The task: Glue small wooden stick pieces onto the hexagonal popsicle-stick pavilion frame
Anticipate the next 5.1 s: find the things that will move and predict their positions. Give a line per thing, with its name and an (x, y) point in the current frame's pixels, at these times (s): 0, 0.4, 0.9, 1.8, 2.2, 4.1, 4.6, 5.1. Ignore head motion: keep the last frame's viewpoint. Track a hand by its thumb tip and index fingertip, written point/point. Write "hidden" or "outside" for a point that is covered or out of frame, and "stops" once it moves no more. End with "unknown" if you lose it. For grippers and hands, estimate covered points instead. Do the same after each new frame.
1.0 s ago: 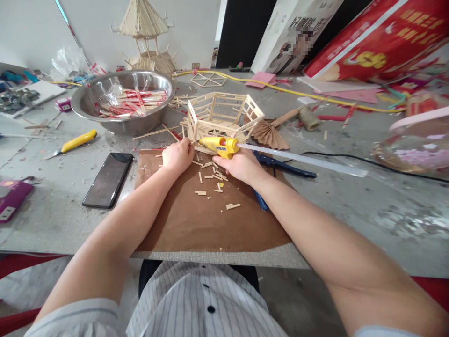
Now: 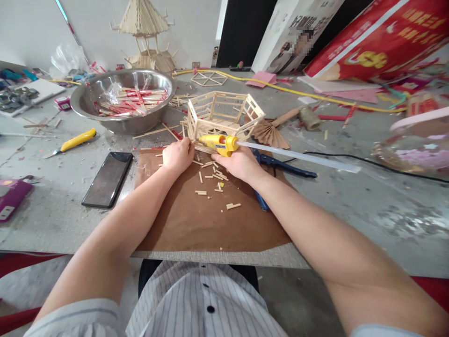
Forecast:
yellow hot glue gun: (220, 144) (221, 144) (222, 145) (219, 144) (218, 148) (287, 136) (288, 142) (288, 142)
left hand: (193, 145)/(189, 148) (193, 145)/(189, 148) (193, 145)/(189, 147) (193, 145)/(189, 148) (193, 145)/(189, 147) (192, 151)/(191, 152) (207, 173)/(206, 173) (207, 174)/(204, 176)
right hand: (213, 156)/(213, 150) (213, 156)/(213, 149) (213, 157)/(212, 149) (213, 156)/(212, 146) (213, 159)/(212, 151) (282, 127)/(279, 139) (294, 129)/(295, 134) (217, 191)/(220, 189)

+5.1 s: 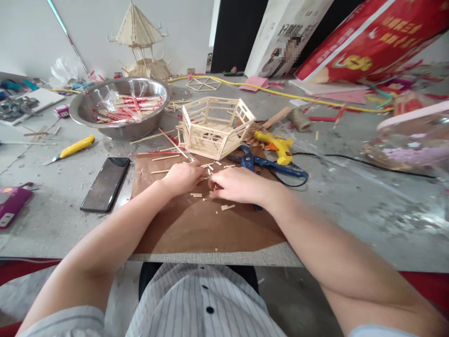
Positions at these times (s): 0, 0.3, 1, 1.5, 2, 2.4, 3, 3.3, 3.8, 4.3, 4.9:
right hand: (213, 193)/(215, 192) (214, 194)/(213, 199) (212, 175)/(215, 173) (217, 171)/(219, 173) (220, 177)/(221, 178) (219, 173)/(219, 175) (218, 178)/(215, 179) (223, 183)/(218, 184) (229, 176)/(227, 177) (226, 176)/(223, 179) (218, 179)/(217, 181)

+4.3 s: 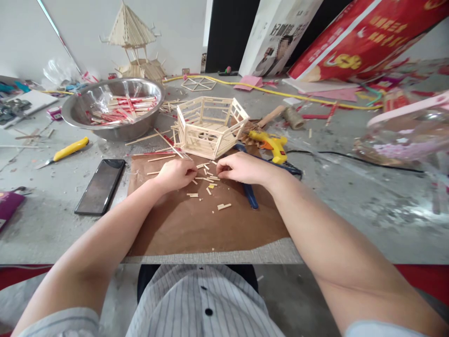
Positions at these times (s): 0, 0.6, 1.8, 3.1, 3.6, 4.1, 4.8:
yellow hot glue gun: (272, 143) (272, 143) (272, 143) (272, 143) (272, 142) (274, 138) (298, 123)
right hand: (222, 176)/(219, 178) (214, 179)/(213, 181) (207, 167)/(210, 168) (276, 135)/(279, 139) (271, 146)/(276, 151) (277, 141)/(279, 142) (279, 135)/(284, 129)

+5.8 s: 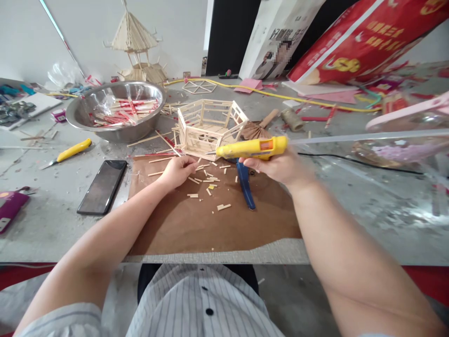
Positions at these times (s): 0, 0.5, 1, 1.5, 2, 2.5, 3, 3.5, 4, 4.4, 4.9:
yellow hot glue gun: (254, 149) (237, 155) (236, 155) (236, 156) (236, 155) (237, 154) (241, 153) (307, 125) (293, 137) (282, 147) (282, 147)
right hand: (239, 163)/(238, 157) (227, 166)/(230, 161) (227, 167)/(229, 162) (227, 168)/(228, 163) (227, 169)/(228, 162) (228, 166)/(231, 163) (231, 164)/(234, 160) (293, 125)/(295, 132) unknown

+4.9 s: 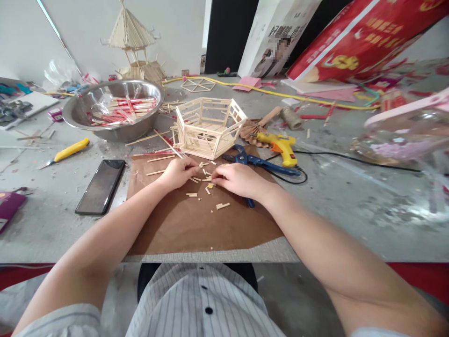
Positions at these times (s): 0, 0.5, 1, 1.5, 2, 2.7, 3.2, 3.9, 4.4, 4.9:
small wooden stick piece: hidden hidden (225, 159) (223, 167) (212, 162) (211, 158) (209, 159) stops
left hand: (199, 169)/(198, 173) (199, 168)/(197, 173) (199, 167)/(196, 172) (199, 167)/(198, 171) (201, 168)/(199, 172) (204, 166)/(202, 171) (210, 164)/(207, 170) (209, 165)/(207, 170) (207, 167)/(206, 171) (208, 169)/(208, 171)
right hand: (213, 180)/(214, 182) (214, 183)/(215, 186) (223, 161)/(227, 165) (223, 166)/(224, 169) (215, 161)/(216, 163) (210, 158)/(212, 161) (211, 159)/(212, 161) (210, 161)/(212, 162) (208, 162)/(211, 163) (206, 165)/(205, 162)

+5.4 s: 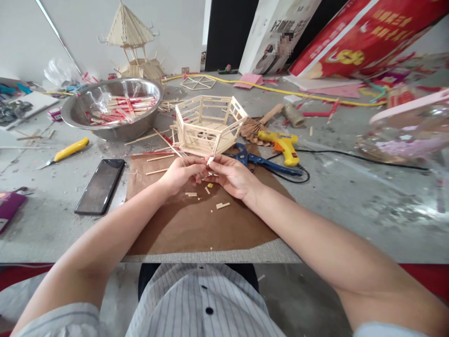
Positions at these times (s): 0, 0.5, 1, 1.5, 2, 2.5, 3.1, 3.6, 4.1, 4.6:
left hand: (207, 167)/(209, 167) (210, 164)/(205, 170) (200, 167)/(198, 169) (205, 174)/(204, 176) (209, 170)/(205, 170) (207, 169)/(203, 172) (207, 166)/(203, 171) (209, 170)/(205, 175) stops
right hand: (209, 163)/(207, 161) (211, 161)/(208, 156) (246, 139)/(245, 142) (207, 169)/(209, 170) (207, 164)/(211, 166) (207, 165)/(210, 167) (210, 166)/(206, 159) (209, 169)/(204, 166) stops

